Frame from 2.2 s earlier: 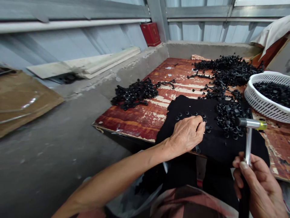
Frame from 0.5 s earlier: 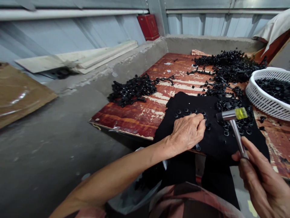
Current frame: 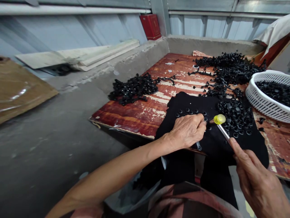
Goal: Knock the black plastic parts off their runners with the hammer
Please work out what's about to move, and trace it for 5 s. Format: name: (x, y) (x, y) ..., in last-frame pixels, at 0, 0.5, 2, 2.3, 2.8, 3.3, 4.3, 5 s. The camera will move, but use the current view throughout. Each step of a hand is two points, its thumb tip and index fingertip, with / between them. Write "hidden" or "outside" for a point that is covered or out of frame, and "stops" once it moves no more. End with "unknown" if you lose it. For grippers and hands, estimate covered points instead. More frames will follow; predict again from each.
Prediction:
small hammer with yellow and black tips: (234, 145) (235, 147) (238, 145) (247, 149) (222, 139) (223, 136) (227, 134) (227, 134)
black plastic runner with parts: (206, 127) (205, 129) (207, 129) (207, 130) (211, 152) (207, 127) (186, 122) (186, 123)
left hand: (203, 122)/(202, 128) (204, 125)/(203, 131) (206, 125)/(203, 131) (206, 127)/(202, 136) (211, 146)/(206, 153) (204, 121)/(202, 127) (184, 118)/(181, 120) (185, 117)/(181, 119)
right hand: (240, 167)/(233, 141) (238, 164)/(233, 141) (245, 165)/(239, 143) (245, 152)/(243, 133) (214, 136)/(216, 130) (220, 130)/(220, 125) (222, 131)/(223, 125) (223, 132)/(224, 125)

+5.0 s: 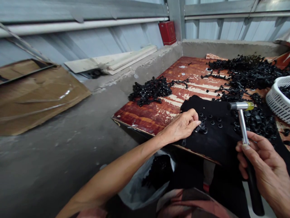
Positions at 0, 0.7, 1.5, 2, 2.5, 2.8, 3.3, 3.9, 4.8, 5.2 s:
small hammer with yellow and black tips: (246, 145) (244, 146) (225, 140) (226, 141) (224, 139) (226, 141) (231, 157) (233, 156) stops
black plastic runner with parts: (200, 128) (200, 127) (200, 127) (200, 127) (200, 126) (199, 128) (207, 130) (216, 155) (191, 122) (192, 123)
left hand: (199, 122)/(195, 124) (198, 123)/(195, 125) (194, 125)/(196, 128) (194, 125)/(195, 127) (194, 126)/(195, 128) (195, 125)/(195, 128) (205, 122)/(203, 123) (207, 152)/(207, 136) (193, 122)/(194, 124) (194, 122)/(195, 124)
right hand: (242, 142)/(242, 134) (238, 144)/(237, 133) (233, 157)/(222, 135) (236, 157)/(226, 136) (237, 159)/(227, 136) (235, 160)/(225, 137) (222, 156)/(222, 148) (223, 152)/(223, 152) (225, 152)/(223, 146) (225, 153)/(223, 147)

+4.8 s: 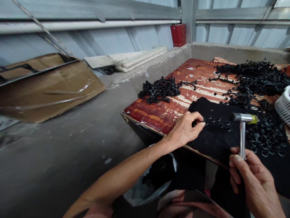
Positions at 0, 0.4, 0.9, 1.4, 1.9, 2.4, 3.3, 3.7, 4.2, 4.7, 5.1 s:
small hammer with yellow and black tips: (242, 159) (241, 158) (241, 158) (239, 153) (236, 134) (229, 134) (221, 153) (215, 147) (234, 152) stops
black plastic runner with parts: (199, 124) (200, 124) (201, 124) (201, 125) (204, 124) (204, 124) (207, 137) (206, 147) (196, 117) (198, 119) (198, 118)
left hand: (202, 124)/(202, 125) (202, 124)/(203, 126) (202, 124)/(203, 126) (203, 125)/(203, 126) (204, 126)/(203, 127) (204, 126)/(202, 127) (200, 126)/(207, 125) (201, 146)/(204, 138) (191, 119)/(194, 118) (193, 119)/(195, 121) (193, 119)/(196, 121)
right hand: (234, 156)/(231, 149) (233, 156)/(230, 151) (233, 155)/(230, 150) (238, 155)/(235, 135) (240, 151)/(232, 125) (238, 151)/(229, 127) (213, 153)/(216, 139) (209, 144)/(213, 134) (230, 150)/(232, 140) (230, 152)/(232, 141) (231, 152)/(233, 142)

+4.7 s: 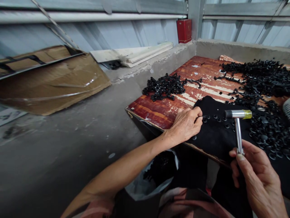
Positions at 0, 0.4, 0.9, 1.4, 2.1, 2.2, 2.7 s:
small hammer with yellow and black tips: (241, 154) (240, 154) (238, 154) (234, 136) (229, 137) (230, 139) outside
left hand: (199, 118)/(201, 119) (199, 118)/(201, 120) (199, 118)/(200, 120) (199, 118)/(201, 120) (198, 119)/(201, 120) (197, 120)/(201, 122) (207, 96)/(208, 96)
right hand: (238, 153)/(239, 142) (239, 154)/(240, 143) (235, 154)/(234, 138) (237, 149)/(232, 126) (236, 151)/(229, 128) (234, 153)/(227, 131) outside/(284, 164)

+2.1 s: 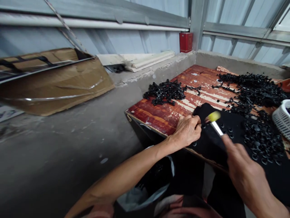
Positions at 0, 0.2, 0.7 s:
small hammer with yellow and black tips: (227, 143) (227, 144) (287, 184)
left hand: (198, 125)/(200, 126) (197, 126)/(200, 128) (206, 104)/(207, 103)
right hand: (233, 156)/(227, 134) (231, 158)/(225, 137) (285, 179)/(275, 169)

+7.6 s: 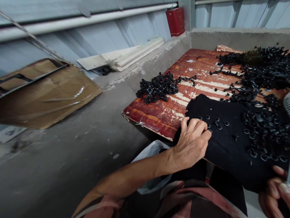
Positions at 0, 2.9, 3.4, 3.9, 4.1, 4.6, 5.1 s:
left hand: (206, 138)/(207, 138) (216, 125)/(218, 125) (208, 117)/(210, 118) (208, 123)/(208, 124) (220, 130)/(220, 128) (227, 131)/(222, 133) (231, 127)/(226, 127)

